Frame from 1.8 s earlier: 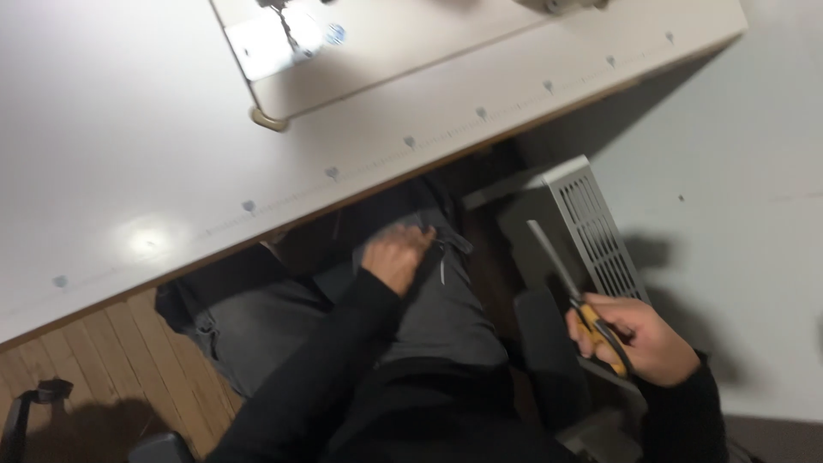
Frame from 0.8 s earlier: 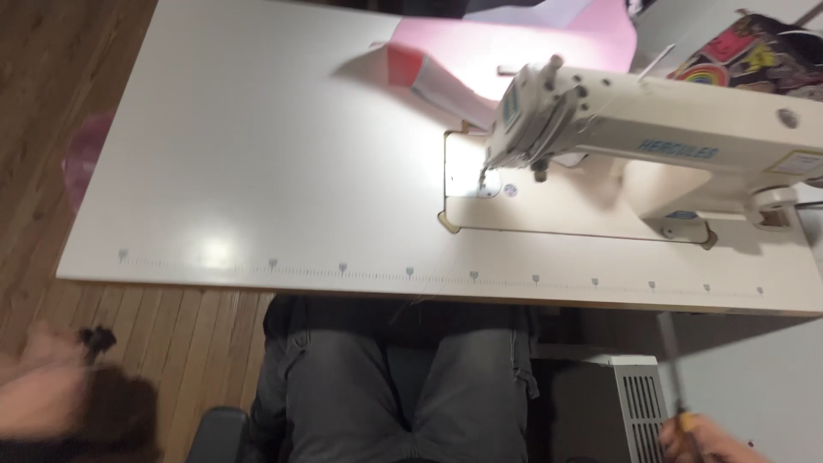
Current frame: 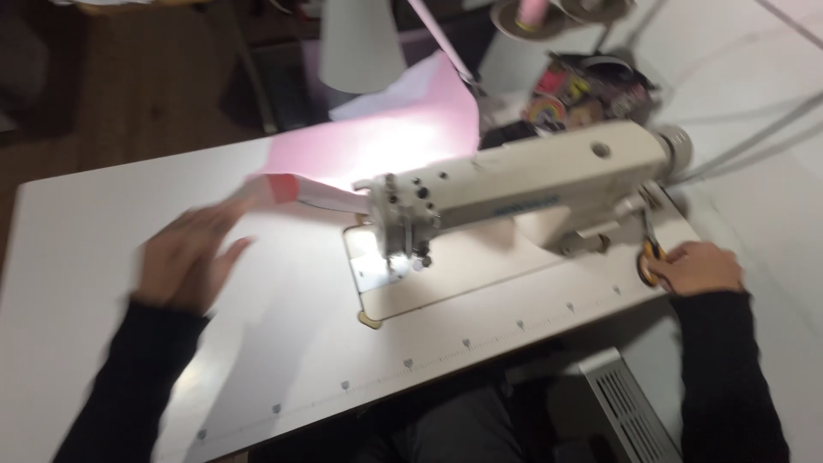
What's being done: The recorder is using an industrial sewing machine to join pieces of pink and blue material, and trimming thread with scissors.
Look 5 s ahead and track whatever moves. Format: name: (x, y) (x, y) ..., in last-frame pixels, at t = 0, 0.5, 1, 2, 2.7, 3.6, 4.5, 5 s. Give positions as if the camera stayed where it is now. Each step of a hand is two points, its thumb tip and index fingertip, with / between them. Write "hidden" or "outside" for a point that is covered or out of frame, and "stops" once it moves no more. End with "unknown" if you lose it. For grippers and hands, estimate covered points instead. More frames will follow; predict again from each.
orange-handled scissors: (649, 244) (610, 246) stops
pink and blue sewn fabric piece: (379, 144) (313, 183) (228, 247) (216, 448) (242, 378) (271, 355) (250, 378) (263, 391)
left hand: (243, 256)/(239, 205) (259, 230)/(267, 222) (261, 352)/(263, 330) (227, 267)/(224, 243) (203, 282)/(202, 271) (199, 337)/(185, 309) (207, 392)/(209, 400) (175, 350)/(183, 345)
right hand: (648, 257)/(673, 258) (592, 347)/(594, 335) (516, 361)/(518, 343) (332, 349)/(347, 345) (364, 368)/(370, 362) (375, 364)/(369, 354) (345, 394)/(342, 379) (361, 403)/(376, 387)

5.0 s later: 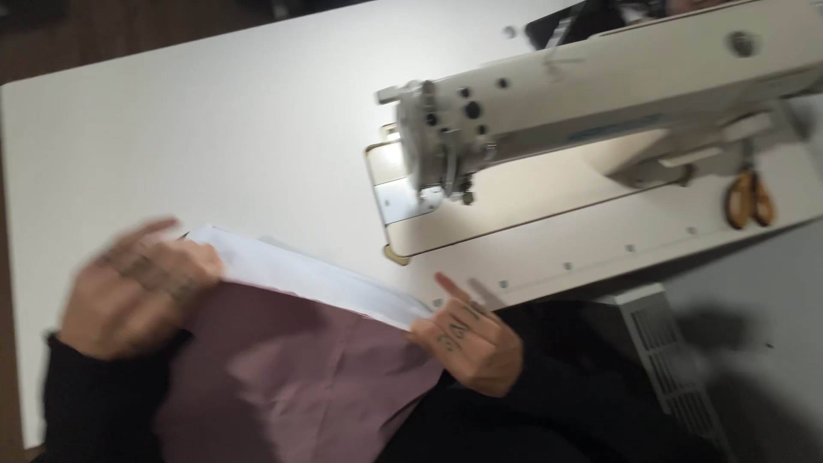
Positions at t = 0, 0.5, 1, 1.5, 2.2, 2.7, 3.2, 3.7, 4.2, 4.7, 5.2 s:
pink and blue sewn fabric piece: (296, 354) (258, 307) (257, 296) (149, 217) (117, 239) (120, 226) (120, 225) (119, 231) (169, 260) (199, 294) (210, 310)
left hand: (202, 266)/(211, 261) (211, 118)/(216, 123) (249, 87)/(249, 83) (279, 205)/(242, 156) (230, 241)/(210, 175) (237, 243)/(213, 179) (234, 242)/(212, 178) (232, 236)/(206, 173) (27, 348)/outside outside/(41, 461) (218, 135)/(234, 113)
right hand: (405, 337)/(423, 322) (427, 282)/(438, 282) (453, 251)/(473, 251) (370, 325)/(375, 299) (456, 196)/(473, 207) (464, 186)/(483, 206) (468, 181)/(484, 213) (479, 188)/(489, 212) (290, 291)/(325, 283) (344, 252)/(365, 255) (316, 244)/(347, 249)

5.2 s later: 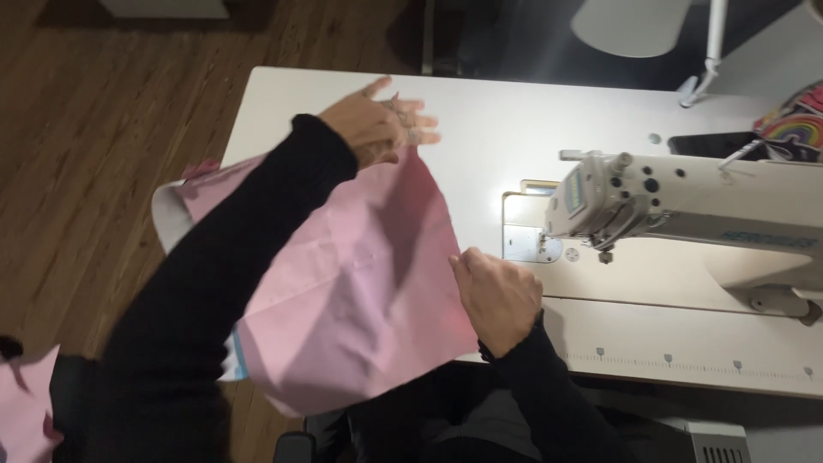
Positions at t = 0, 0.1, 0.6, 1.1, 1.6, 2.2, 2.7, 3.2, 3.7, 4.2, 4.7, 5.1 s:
pink and blue sewn fabric piece: (341, 283) (359, 281) (345, 298) (303, 222) (299, 235) (232, 341) (341, 375) (436, 375) (441, 354) (433, 353) (469, 335) (459, 334)
left hand: (401, 153)/(417, 141) (401, 148)/(400, 155) (313, 141)/(316, 139) (128, 161)/(109, 156) (286, 376)/(296, 360) (47, 326)/(57, 342) (243, 174)/(252, 153) (441, 271)/(462, 238) (458, 251)/(474, 246) (468, 268)/(476, 248) (493, 288)/(495, 283) (496, 290)/(492, 292)
right hand: (451, 259)/(470, 273) (471, 266)/(482, 277) (480, 249)/(471, 238) (376, 334)/(369, 297) (361, 375)/(352, 359) (377, 375)/(341, 338) (411, 210)/(408, 197) (501, 278)/(508, 277) (510, 241)/(513, 237) (512, 241)/(517, 236) (531, 285)/(547, 264) (539, 295)/(539, 260)

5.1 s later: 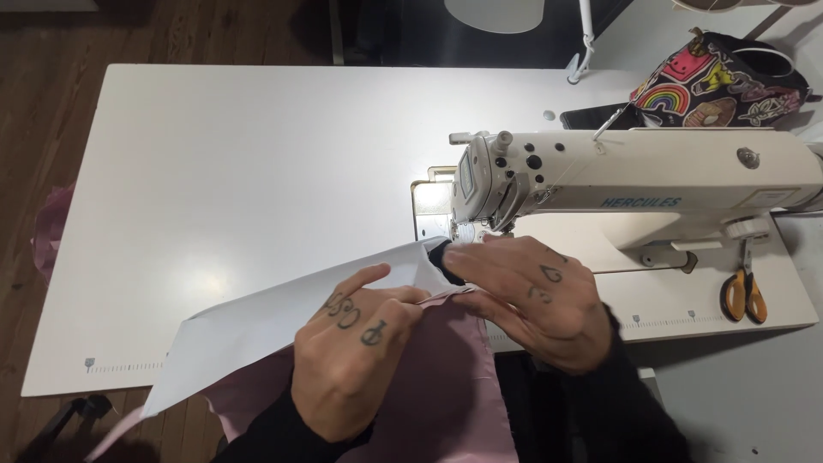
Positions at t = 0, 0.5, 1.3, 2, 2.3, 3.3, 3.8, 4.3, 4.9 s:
pink and blue sewn fabric piece: (379, 360) (374, 361) (369, 390) (382, 388) (401, 388) (428, 353) (414, 351) (421, 348) (419, 356)
left hand: (416, 307)/(411, 311) (398, 329)/(394, 332) (339, 422)/(329, 447) (375, 402)/(351, 437) (391, 410)/(368, 426) (345, 304)/(344, 285) (300, 305)/(296, 292) (298, 293)/(301, 289) (295, 307)/(303, 292)
right hand: (459, 307)/(455, 273) (484, 297)/(489, 274) (490, 335)/(480, 320) (551, 379)/(540, 371) (586, 408)/(580, 366) (524, 287)/(527, 271) (527, 269)/(525, 249) (526, 259)/(523, 252) (518, 265)/(516, 258)

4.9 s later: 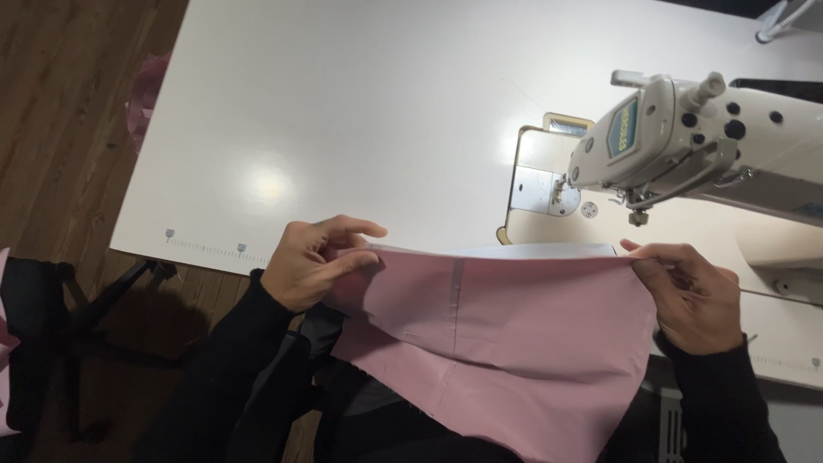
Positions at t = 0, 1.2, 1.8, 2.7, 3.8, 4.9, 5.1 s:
pink and blue sewn fabric piece: (495, 341) (491, 325) (489, 337) (276, 270) (390, 259) (428, 270) (430, 270)
left hand: (369, 255)/(379, 240) (357, 252)/(360, 245) (374, 241)/(376, 242) outside (535, 146)/(523, 121) (550, 123)/(547, 120) (555, 147)/(556, 127)
right hand: (637, 265)/(636, 256) (649, 261)/(647, 249) (647, 277)/(646, 267) (419, 368)/(413, 364) (487, 383)/(478, 384) (515, 382)/(510, 391) (515, 381)/(511, 392)

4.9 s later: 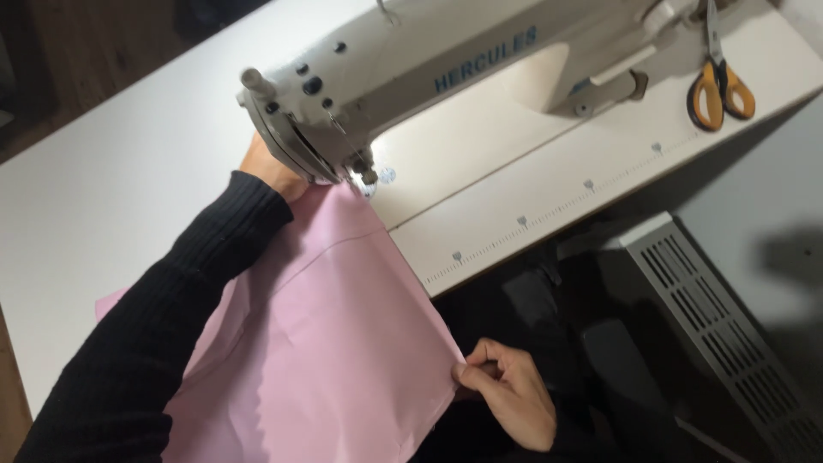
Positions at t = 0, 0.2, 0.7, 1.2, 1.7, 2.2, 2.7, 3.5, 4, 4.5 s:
pink and blue sewn fabric piece: (309, 334) (307, 335) (307, 335) (310, 335) (312, 336) (315, 340) (297, 347) (279, 343) (287, 346) (277, 367)
left hand: (331, 144)/(330, 142) (345, 160)/(337, 143) (354, 179)/(346, 142) (346, 183)/(341, 152) (348, 187)/(339, 148) (349, 196)/(341, 131) (350, 194)/(339, 140) (418, 286)/(392, 228) (457, 421)/(444, 375) (460, 413)/(446, 394)
right hand: (458, 368)/(461, 378) (458, 367)/(462, 379) (459, 370)/(464, 382) (464, 372)/(467, 385) (465, 376)/(466, 387) (465, 378)/(468, 391) (463, 387)/(464, 395) (476, 381)/(481, 391) (474, 375)/(470, 380) (473, 383)/(466, 388)

